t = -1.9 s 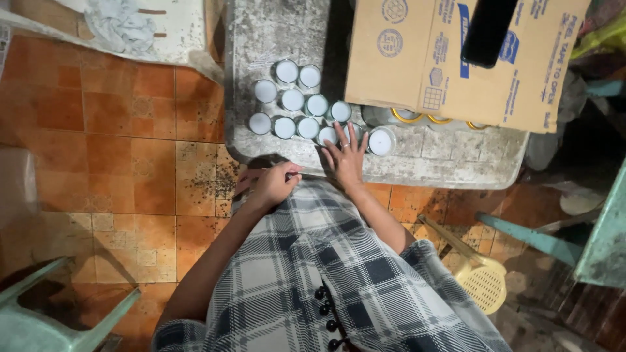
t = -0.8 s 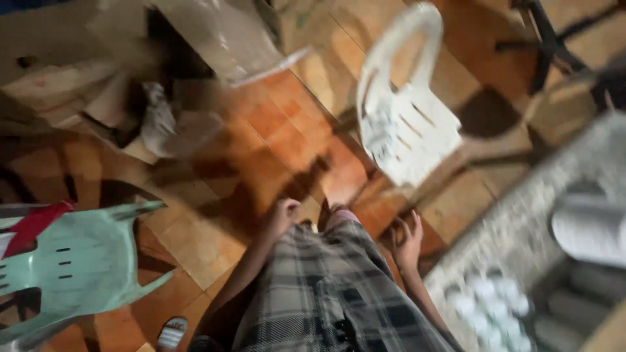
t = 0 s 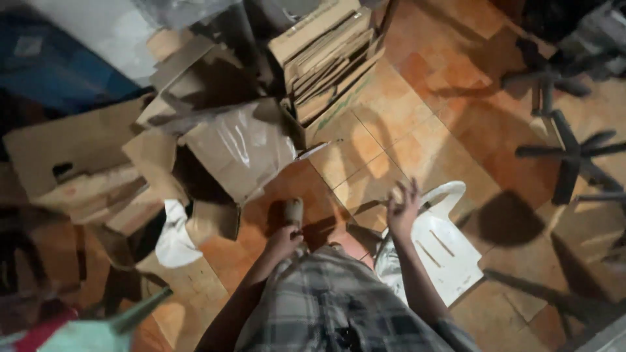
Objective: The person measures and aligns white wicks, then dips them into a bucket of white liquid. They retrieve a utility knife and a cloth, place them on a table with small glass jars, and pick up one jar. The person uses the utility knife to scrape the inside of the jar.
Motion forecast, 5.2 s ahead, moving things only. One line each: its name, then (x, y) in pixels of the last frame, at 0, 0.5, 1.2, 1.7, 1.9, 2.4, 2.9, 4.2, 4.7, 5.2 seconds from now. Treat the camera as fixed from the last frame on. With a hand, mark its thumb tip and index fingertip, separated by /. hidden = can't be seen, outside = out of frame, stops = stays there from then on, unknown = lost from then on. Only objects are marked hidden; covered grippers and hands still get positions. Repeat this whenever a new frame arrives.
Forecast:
left hand: (302, 237)/(299, 232) (277, 149)/(277, 148) (368, 10)/(368, 14) outside outside outside (431, 4)/(430, 6) outside outside outside
right hand: (390, 195)/(396, 183) (395, 169)/(407, 164) (442, 72)/(445, 72) (432, 33)/(435, 35) (443, 20)/(444, 21) outside outside outside outside outside

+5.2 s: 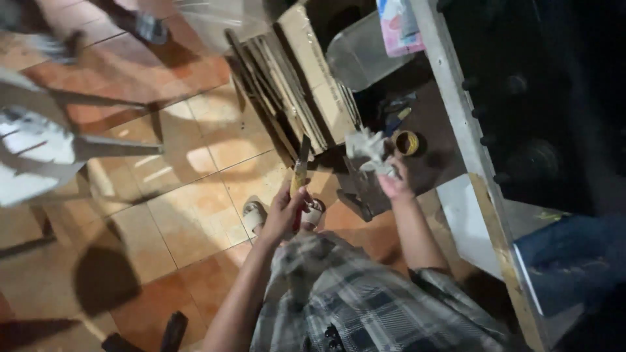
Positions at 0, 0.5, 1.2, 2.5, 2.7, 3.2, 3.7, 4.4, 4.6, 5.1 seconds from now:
yellow and red utility knife: (298, 181) (179, 244) (116, 261) (150, 47) (155, 63) (89, 81) (30, 98) outside outside outside
crumpled grey stained rag: (369, 152) (394, 131) (378, 131) (378, 131) (378, 131) (378, 131) hidden hidden hidden hidden
left hand: (303, 186)/(308, 194) (175, 252)/(194, 248) (93, 285)/(109, 287) (127, 77)/(138, 72) (151, 93)/(150, 94) (94, 92)/(95, 87) (32, 102)/(29, 99) outside outside outside
right hand: (389, 166)/(390, 154) (405, 126)/(407, 133) (132, 228)/(136, 220) (131, 30)/(140, 21) (88, 60)/(107, 55) (79, 85)/(84, 74) (30, 69)/(33, 61) outside outside outside

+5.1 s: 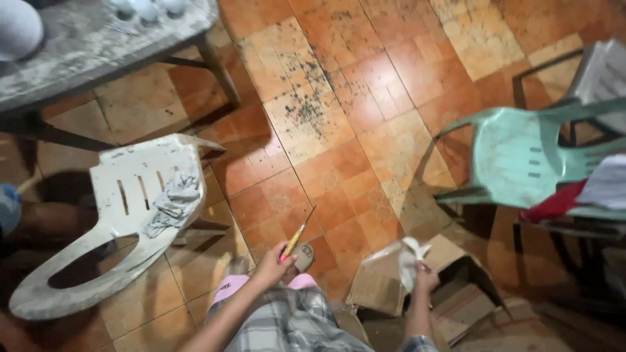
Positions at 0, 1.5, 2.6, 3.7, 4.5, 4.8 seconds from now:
yellow and red utility knife: (293, 242) outside outside (66, 30) stops
cream white cloth: (411, 260) outside outside outside stops
white plastic chair: (142, 200) (142, 200) (142, 200) (142, 200) (207, 210) (218, 204)
left hand: (295, 256)/(294, 247) outside outside (78, 72)/(54, 73) (240, 191)/(246, 201) (264, 166)/(267, 179)
right hand: (414, 260)/(419, 260) outside outside outside outside outside

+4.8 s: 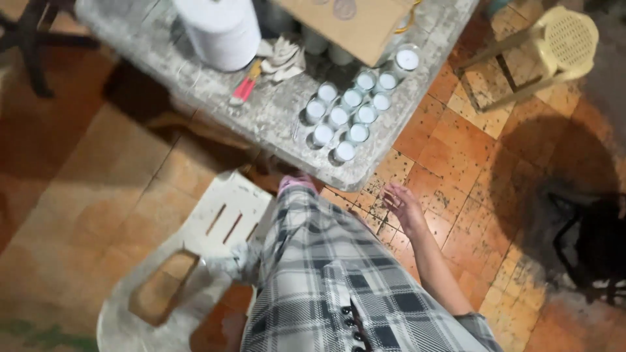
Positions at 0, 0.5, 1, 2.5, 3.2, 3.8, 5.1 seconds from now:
large glass candle jar: (406, 61) (406, 61) (402, 64) (286, 131) (286, 127) (288, 123) (296, 118)
bunch of short white wicks: (294, 132) (294, 130) (293, 129) hidden (266, 88) stops
left hand: (251, 307)/(242, 312) (294, 142)/(302, 125) (295, 145)/(303, 132) (295, 110)/(294, 106) (274, 114)/(285, 115) (283, 141)/(293, 113) (297, 102)/(308, 93)
right hand: (394, 186)/(390, 183) (399, 95)/(422, 91) (386, 69)/(412, 57) (269, 135)/(300, 123) (277, 134)/(300, 121) (289, 142)/(308, 128) (281, 126)/(308, 123)

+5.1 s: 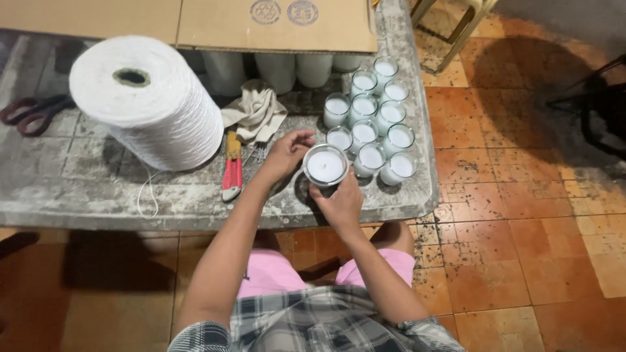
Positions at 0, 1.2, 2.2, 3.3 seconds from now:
yellow and red utility knife: (233, 161) (236, 152) (313, 221) (313, 263)
large glass candle jar: (325, 166) (329, 181) (343, 245) (399, 239)
left hand: (307, 150)/(313, 132) (245, 176)/(230, 156) (325, 248)/(323, 232) (348, 254)/(351, 253)
right hand: (311, 188)/(341, 163) (308, 197)/(336, 172) (348, 244)/(340, 223) (434, 226)/(402, 217)

